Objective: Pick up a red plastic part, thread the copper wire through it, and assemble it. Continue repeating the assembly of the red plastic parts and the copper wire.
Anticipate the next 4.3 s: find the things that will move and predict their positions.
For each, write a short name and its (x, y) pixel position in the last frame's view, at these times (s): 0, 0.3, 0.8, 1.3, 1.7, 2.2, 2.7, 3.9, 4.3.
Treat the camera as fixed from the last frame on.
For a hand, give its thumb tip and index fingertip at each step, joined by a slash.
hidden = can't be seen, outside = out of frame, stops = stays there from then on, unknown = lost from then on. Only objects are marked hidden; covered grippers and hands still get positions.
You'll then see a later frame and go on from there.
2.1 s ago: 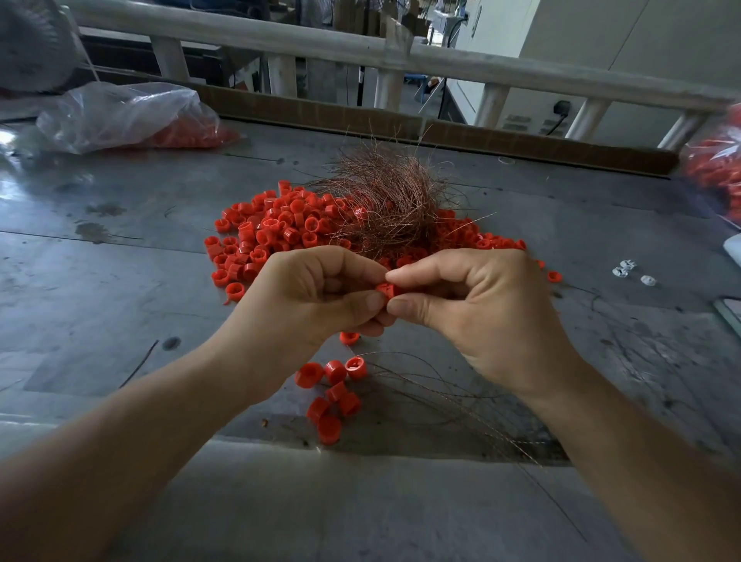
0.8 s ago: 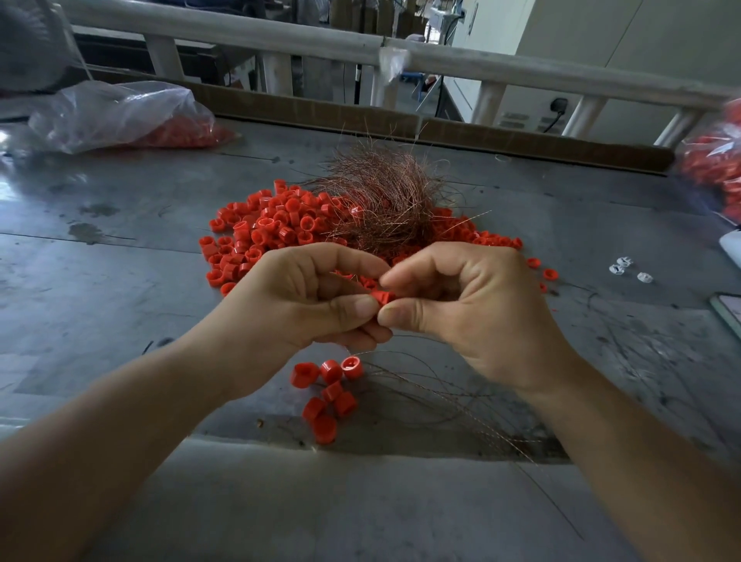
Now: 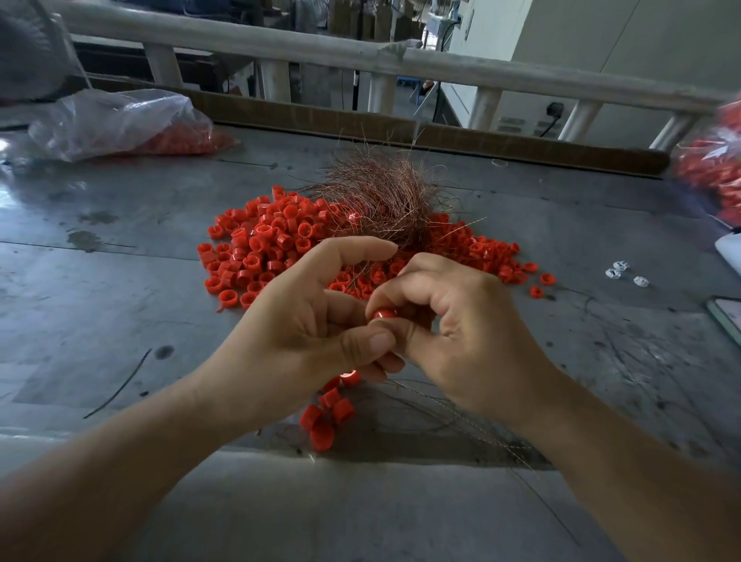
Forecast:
red plastic cap: (384, 315) (369, 294) (345, 287) (337, 349) stops
red plastic cap: hidden hidden hidden hidden hidden (336, 274) (344, 272) (377, 282) (378, 285)
thin copper wire: hidden hidden (395, 308) (444, 404) (451, 418) stops
thin copper wire: hidden hidden hidden hidden hidden (454, 232) (544, 187) (396, 286) (394, 288)
left hand: (393, 342)/(399, 252) (389, 314)/(384, 250) (314, 253)/(336, 249) (270, 269)/(279, 253) (274, 279)/(269, 279) (332, 288)/(348, 259) (341, 290)/(368, 255) (391, 331)/(400, 260) (391, 326)/(403, 260)
right hand: (367, 323)/(359, 322) (341, 343)/(344, 284) (385, 304)/(382, 307) (364, 352)/(370, 349) (389, 317)/(400, 321) (436, 236)/(444, 215) (597, 133)/(597, 132) (395, 285)/(391, 280) (391, 290)/(388, 286)

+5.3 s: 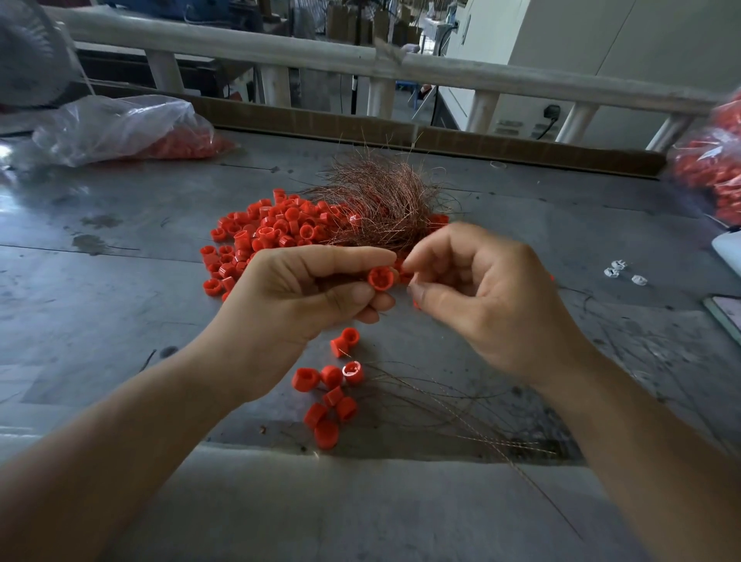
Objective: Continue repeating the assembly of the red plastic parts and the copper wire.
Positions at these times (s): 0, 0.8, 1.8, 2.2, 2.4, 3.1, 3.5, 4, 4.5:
red plastic cap: (381, 278) (381, 284) (382, 293) (381, 293) (380, 294) (375, 290) (377, 296) (379, 305) (386, 312)
small red plastic insert: hidden (502, 268) (433, 266) (411, 280) (408, 286) (394, 286) (385, 296) (382, 305) (387, 312)
thin copper wire: (405, 284) (414, 337) (411, 356) (405, 359) (403, 360) (394, 360) (391, 368) hidden hidden
left hand: (371, 302)/(401, 254) (372, 302)/(405, 272) (372, 311)/(405, 267) (372, 312)/(394, 287) (372, 310)/(397, 286) (371, 308)/(399, 278) (374, 315)/(394, 287) (375, 322)/(405, 302) (380, 329)/(405, 295)
right hand: (401, 286)/(400, 275) (492, 258)/(494, 252) (425, 267)/(410, 261) (413, 283)/(402, 272) (402, 289)/(395, 271) (384, 301)/(377, 272) (370, 314)/(370, 282) (369, 320)/(368, 290) (377, 336)/(362, 280)

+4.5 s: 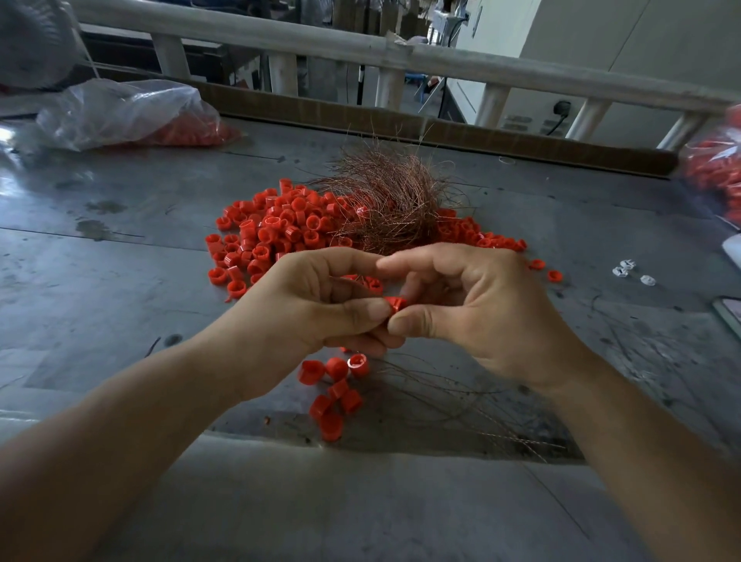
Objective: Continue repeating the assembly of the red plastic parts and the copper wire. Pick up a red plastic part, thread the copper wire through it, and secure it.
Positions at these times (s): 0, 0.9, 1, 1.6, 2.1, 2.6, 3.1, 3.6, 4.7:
red plastic cap: (395, 305) (390, 307) (389, 307) (340, 261) (327, 351) stops
thin copper wire: hidden hidden hidden (424, 263) (458, 386) (482, 401) stops
left hand: (390, 322)/(415, 288) (418, 320)/(432, 256) (402, 290)/(428, 241) (345, 255)/(348, 249) (358, 317)/(356, 323) (269, 267)/(275, 236) (290, 267)/(290, 266) (280, 260)/(291, 247) (407, 333)/(427, 317)
right hand: (386, 329)/(372, 272) (382, 344)/(373, 327) (405, 307)/(373, 292) (442, 263)/(424, 273) (393, 337)/(393, 348) (397, 316)/(401, 325) (407, 306)/(410, 316) (434, 278)/(442, 288) (400, 261)/(408, 262)

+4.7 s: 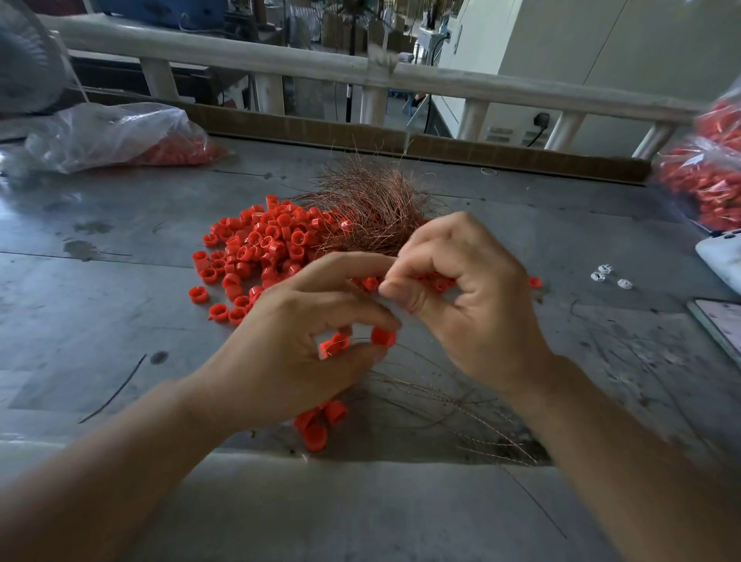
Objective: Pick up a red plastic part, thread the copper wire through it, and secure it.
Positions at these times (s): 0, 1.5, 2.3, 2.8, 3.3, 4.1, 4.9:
red plastic cap: (383, 336) (358, 287) (354, 286) (359, 282) (367, 271) (364, 278) (365, 283)
thin copper wire: (382, 290) (381, 275) (376, 280) (377, 285) (387, 277) (388, 287) (405, 334)
left hand: (385, 342)/(405, 326) (366, 320)/(373, 277) (370, 319)/(373, 279) (379, 325)/(379, 279) (353, 296)/(379, 250) (352, 308)/(377, 273) (355, 308)/(379, 282)
right hand: (377, 273)/(386, 274) (386, 271)/(376, 258) (378, 279)/(373, 279) (378, 286)/(375, 292) (387, 276)/(384, 284) (377, 288)/(403, 275) (507, 270)/(506, 266)

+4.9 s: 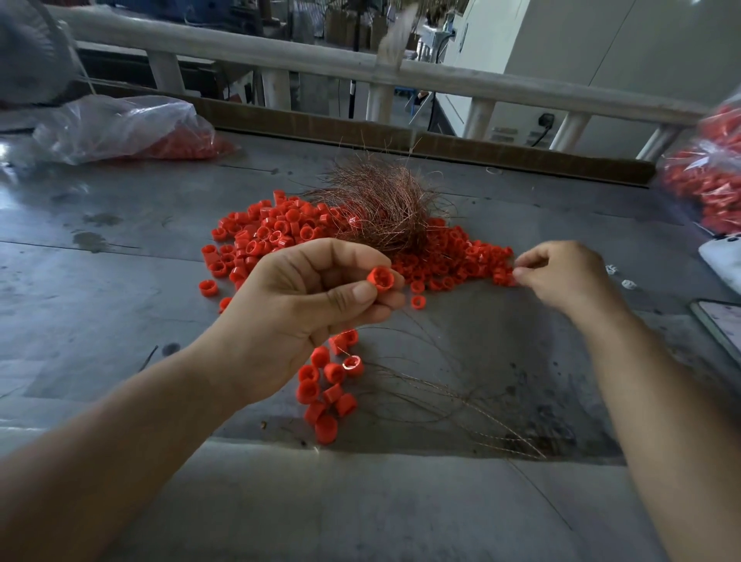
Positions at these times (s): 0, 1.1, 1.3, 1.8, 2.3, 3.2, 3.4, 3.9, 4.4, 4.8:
red plastic cap: (381, 278) (382, 289) (375, 285) (375, 294) (379, 302) (389, 308) (388, 304) (367, 283) (344, 261) (340, 343)
small red plastic insert: (513, 276) (416, 272) (395, 279) (383, 294) (384, 302) (390, 308) hidden hidden hidden hidden
thin copper wire: (419, 328) (422, 342) (416, 342) (408, 351) (409, 358) hidden hidden hidden (397, 288) (440, 381)
left hand: (370, 302)/(394, 277) (373, 309)/(402, 288) (368, 303)/(395, 274) (374, 311)/(400, 285) (374, 320)/(401, 297) (382, 318)/(397, 271) (403, 323)/(408, 263) (418, 317)/(418, 256) (357, 266)/(370, 251) (270, 242)/(278, 228)
right hand: (513, 269)/(512, 265) (423, 281)/(403, 263) (391, 293)/(381, 263) (371, 309)/(368, 277) (370, 318)/(370, 288) (377, 320)/(354, 293) (364, 313)/(370, 311) (368, 323)/(366, 312) (390, 289)/(392, 288) (370, 353)/(370, 354)

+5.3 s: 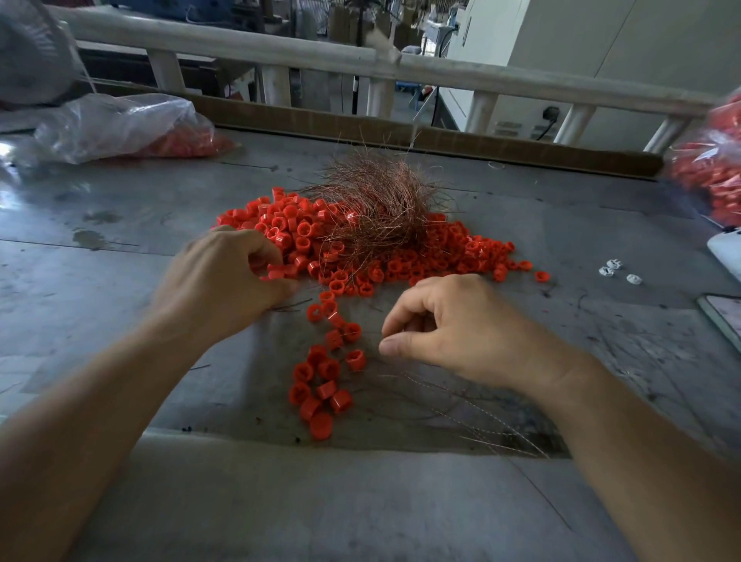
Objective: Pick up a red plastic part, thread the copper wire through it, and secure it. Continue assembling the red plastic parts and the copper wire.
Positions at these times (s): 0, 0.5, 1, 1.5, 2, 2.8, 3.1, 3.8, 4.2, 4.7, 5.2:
red plastic cap: hidden hidden hidden (360, 295) (389, 319) (366, 277) (361, 268) (364, 265) (370, 276) (373, 276) (378, 272)
thin copper wire: hidden hidden hidden (455, 241) (393, 280) (386, 272) (405, 248) (394, 258) (386, 270) (387, 277) (393, 272)
left hand: (297, 280)/(282, 260) (271, 275)/(288, 270) (335, 269)/(343, 253) (370, 323)/(381, 291) (400, 337)/(425, 306) (374, 307)/(388, 248) (362, 300)/(382, 256) (368, 293)/(390, 255) (377, 309)/(395, 267) (370, 304)/(396, 263) (363, 291)/(396, 251)
right hand: (368, 347)/(376, 342) (372, 322)/(380, 327) (444, 257)/(454, 251) (459, 234)/(458, 239) (388, 259)/(397, 265) (387, 273)/(385, 269) (416, 240)/(419, 250) (395, 258)/(398, 266) (380, 278)/(381, 284) (380, 278)/(380, 288) (386, 272)/(387, 283)

